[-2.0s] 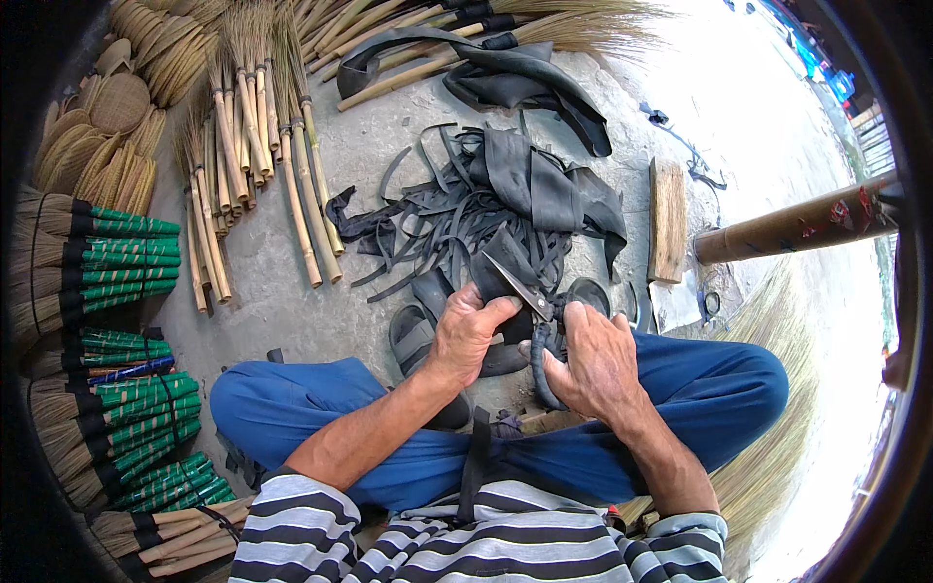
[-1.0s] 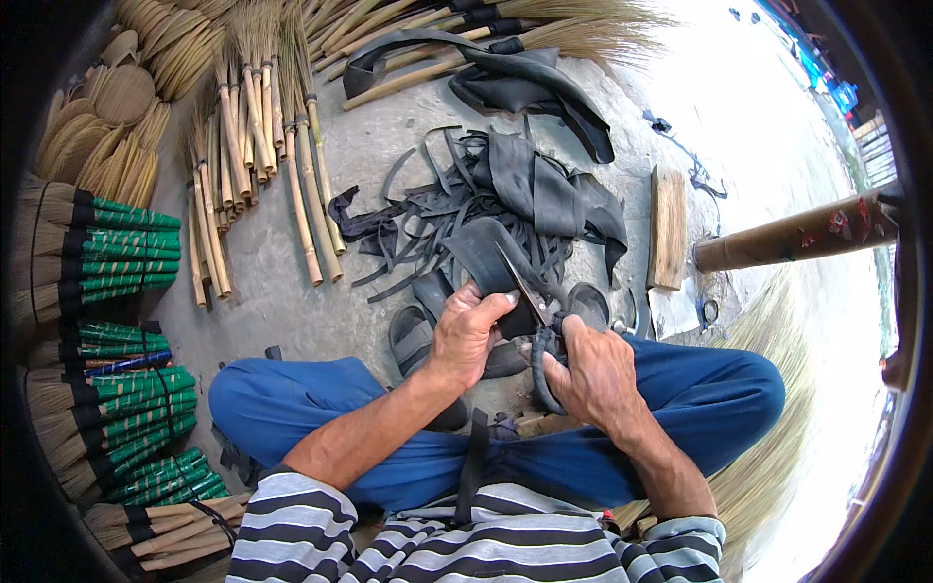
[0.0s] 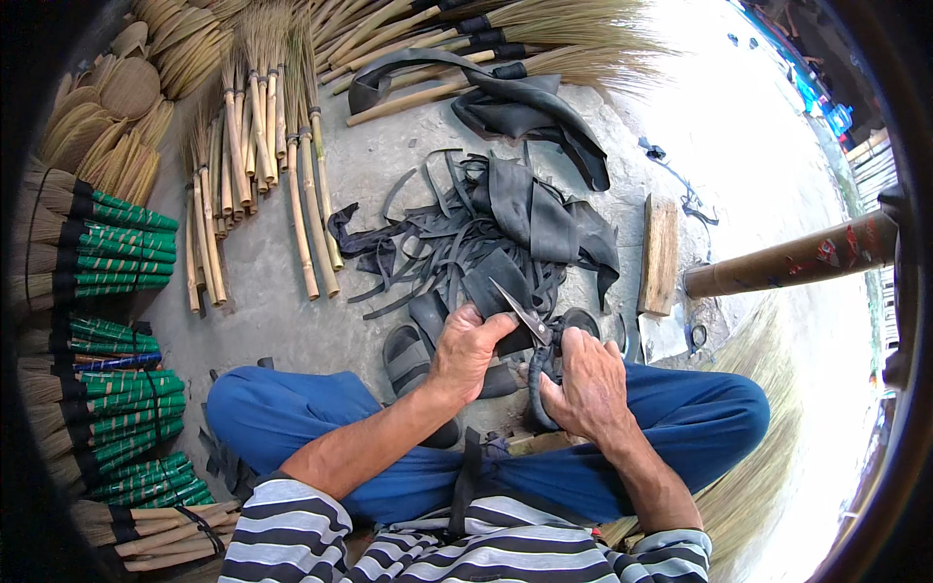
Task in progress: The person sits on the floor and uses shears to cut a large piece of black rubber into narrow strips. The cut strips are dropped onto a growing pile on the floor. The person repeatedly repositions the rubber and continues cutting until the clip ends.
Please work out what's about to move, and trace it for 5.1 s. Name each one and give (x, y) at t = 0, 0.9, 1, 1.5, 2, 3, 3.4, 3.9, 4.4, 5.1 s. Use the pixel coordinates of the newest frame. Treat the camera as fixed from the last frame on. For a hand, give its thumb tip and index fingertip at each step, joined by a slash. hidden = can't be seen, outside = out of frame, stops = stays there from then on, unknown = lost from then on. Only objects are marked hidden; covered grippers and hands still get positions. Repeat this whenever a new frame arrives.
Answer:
large shears with wrapped handles: (542, 335) (540, 341) (537, 341) (538, 340) (538, 346) (578, 319) (589, 320) (528, 348) (483, 379) (509, 446)
wide black rubber piece: (496, 291) (496, 300) (502, 315) (506, 332) (505, 323) (454, 366) stops
narrow black rubber strip: hidden hidden hidden hidden hidden (533, 326) (543, 330) (455, 314) (399, 356) (408, 402)
left hand: (510, 314)/(519, 300) (503, 304)/(513, 289) (502, 304)/(510, 290) (504, 308)/(506, 292) (507, 314)/(513, 287) (521, 320)/(529, 305) (527, 319)/(541, 319) (426, 238)/(433, 238) (361, 238)/(362, 234) (332, 245)/(330, 243)
right hand: (538, 375)/(568, 356) (534, 383)/(563, 366) (534, 378)/(562, 362) (535, 378)/(563, 363) (532, 381)/(566, 373) (557, 347)/(582, 341) (552, 372)/(546, 343) (493, 378)/(494, 375) (454, 411)/(462, 415) (482, 480)/(489, 477)

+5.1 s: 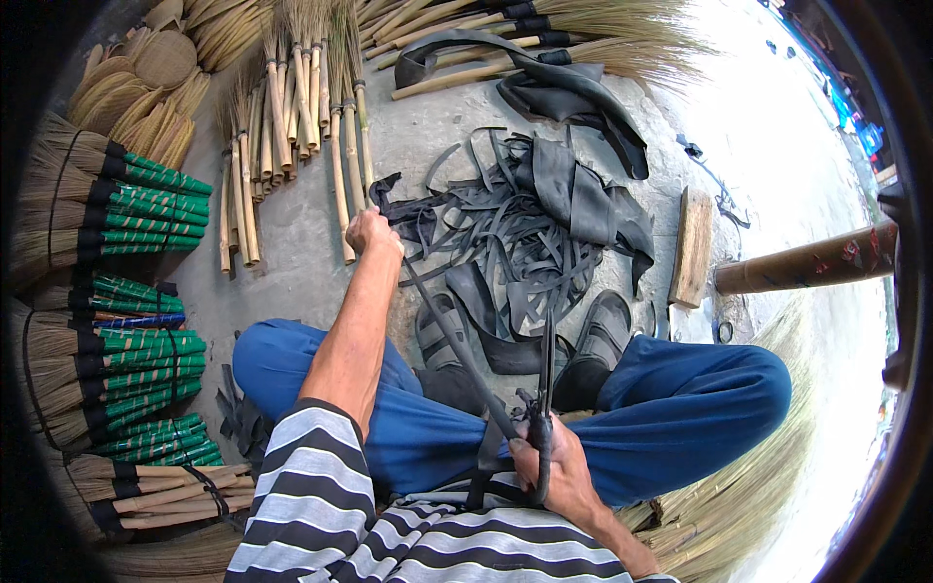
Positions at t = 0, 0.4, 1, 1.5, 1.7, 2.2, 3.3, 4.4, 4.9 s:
large shears with wrapped handles: (542, 412) (555, 432) (683, 306) (658, 307) (661, 311) (707, 273) (598, 278) (561, 305) (562, 302)
wide black rubber piece: (488, 332) (488, 332) (488, 332) (533, 343) (542, 342) (649, 232) (555, 238) (527, 193) (540, 203)
narrow black rubber strip: (455, 347) (458, 363) (507, 231) (484, 207) stops
left hand: (374, 209)/(373, 208) (368, 223)/(369, 222) (463, 258)/(466, 238) (511, 327)/(513, 322) (525, 321)/(526, 317) (568, 248)/(576, 236) (558, 292)/(566, 290) (523, 250)/(529, 249) (536, 266)/(546, 262)
right hand: (513, 446)/(519, 444) (528, 463)/(533, 456) (643, 321)/(651, 300) (626, 323)/(627, 318) (632, 322)/(628, 321) (664, 295)/(658, 298) (574, 306)/(584, 299) (545, 332)/(580, 328) (542, 331)/(586, 325)

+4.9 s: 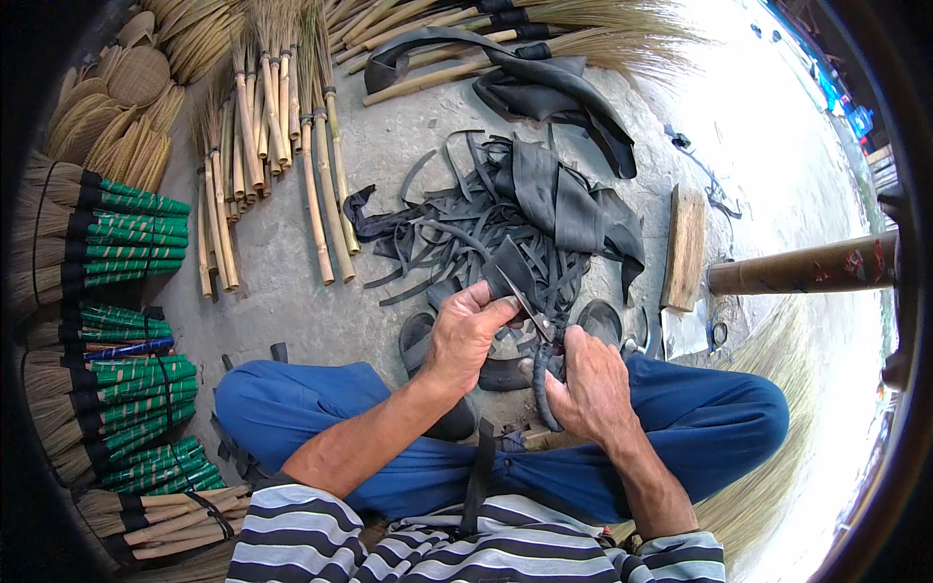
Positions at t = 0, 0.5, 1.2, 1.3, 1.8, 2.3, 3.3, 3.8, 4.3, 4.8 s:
wide black rubber piece: (509, 277) (506, 284) (503, 275) (503, 280) (513, 291) (516, 317) (536, 311) (513, 304) (502, 314) (512, 318)
left hand: (516, 297)/(527, 291) (516, 304)/(527, 288) (522, 315)/(532, 300) (520, 314)/(530, 299) (517, 308)/(527, 295) (499, 290)/(510, 278) (520, 314)/(531, 298) (504, 294)/(515, 283) (507, 298)/(516, 289) (513, 311)/(522, 302)
right hand: (526, 366)/(573, 355) (531, 365)/(569, 358) (534, 366)/(573, 355) (532, 369)/(573, 361) (537, 370)/(571, 356) (536, 381)/(567, 373) (537, 372)/(571, 358) (541, 374)/(568, 359) stops

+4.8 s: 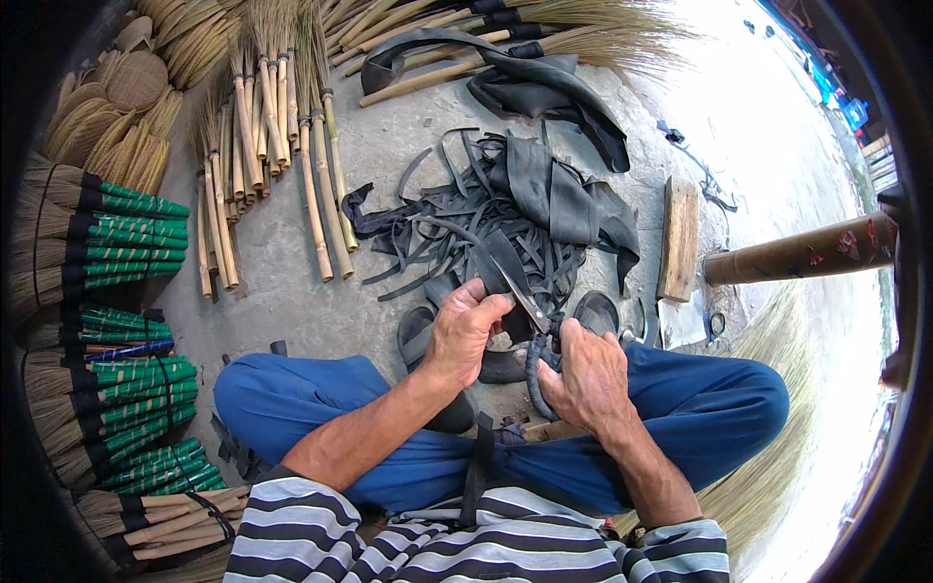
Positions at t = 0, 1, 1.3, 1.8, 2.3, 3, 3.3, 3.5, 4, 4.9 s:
large shears with wrapped handles: (542, 325) (536, 328) (540, 326) (541, 326) (552, 317) (620, 284) (580, 303) (571, 309) (551, 316) (542, 330)
wide black rubber piece: (499, 274) (499, 298) (506, 304) (507, 303) (508, 305) (574, 308) (526, 304) (524, 299) (496, 265) (491, 264)
left hand: (508, 296)/(517, 288) (493, 282)/(498, 270) (509, 295)/(513, 288) (508, 291)/(514, 283) (511, 292)/(517, 284) (550, 372)/(562, 364) (522, 295)/(539, 290) (528, 308)/(541, 304) (491, 263)/(493, 266) (494, 275)/(499, 276)
right hand: (538, 363)/(567, 351) (537, 369)/(563, 355) (537, 365)/(566, 355) (532, 362)/(565, 354) (547, 355)/(569, 335) (587, 311)/(597, 307) (558, 333)/(569, 323) (554, 341)/(567, 328) (537, 345)/(565, 346) (532, 363)/(569, 363)

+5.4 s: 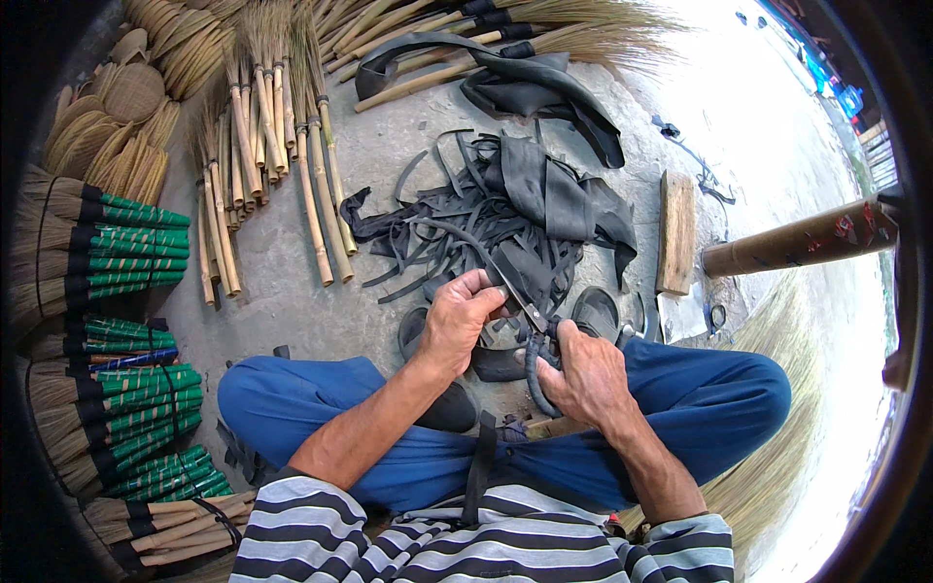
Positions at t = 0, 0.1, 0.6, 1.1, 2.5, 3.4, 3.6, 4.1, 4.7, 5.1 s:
wide black rubber piece: (500, 277) (495, 271) (499, 280) (492, 266) (497, 281) (486, 270) (488, 290) (490, 277) (488, 271) (478, 266)

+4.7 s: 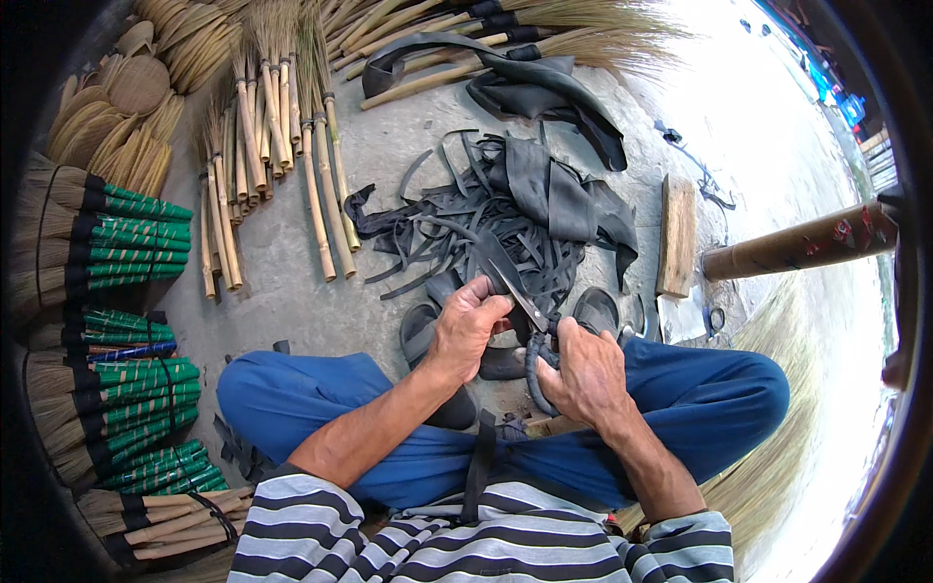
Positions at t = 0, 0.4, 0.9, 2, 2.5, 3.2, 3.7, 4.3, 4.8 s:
large shears with wrapped handles: (541, 324) (536, 328) (538, 326) (540, 327) (542, 325) (553, 312) (601, 288) (575, 300) (572, 302)
wide black rubber piece: (493, 267) (484, 262) (494, 272) (500, 286) (508, 305) (513, 300) (577, 304) (534, 290) (532, 306)
left hand: (508, 296)/(517, 291) (495, 280)/(501, 280) (507, 297)/(515, 294) (509, 299)/(516, 295) (511, 300)/(516, 296) (513, 297)/(518, 291) (552, 363)/(565, 350) (543, 303)/(549, 296) (534, 301)/(536, 303)
right hand: (533, 359)/(566, 348) (535, 363)/(563, 350) (534, 366)/(563, 355) (537, 361)/(564, 352) (536, 357)/(565, 347) (548, 350)/(568, 328) (578, 315)/(592, 308) (571, 335)/(587, 326) (565, 331)/(582, 324)

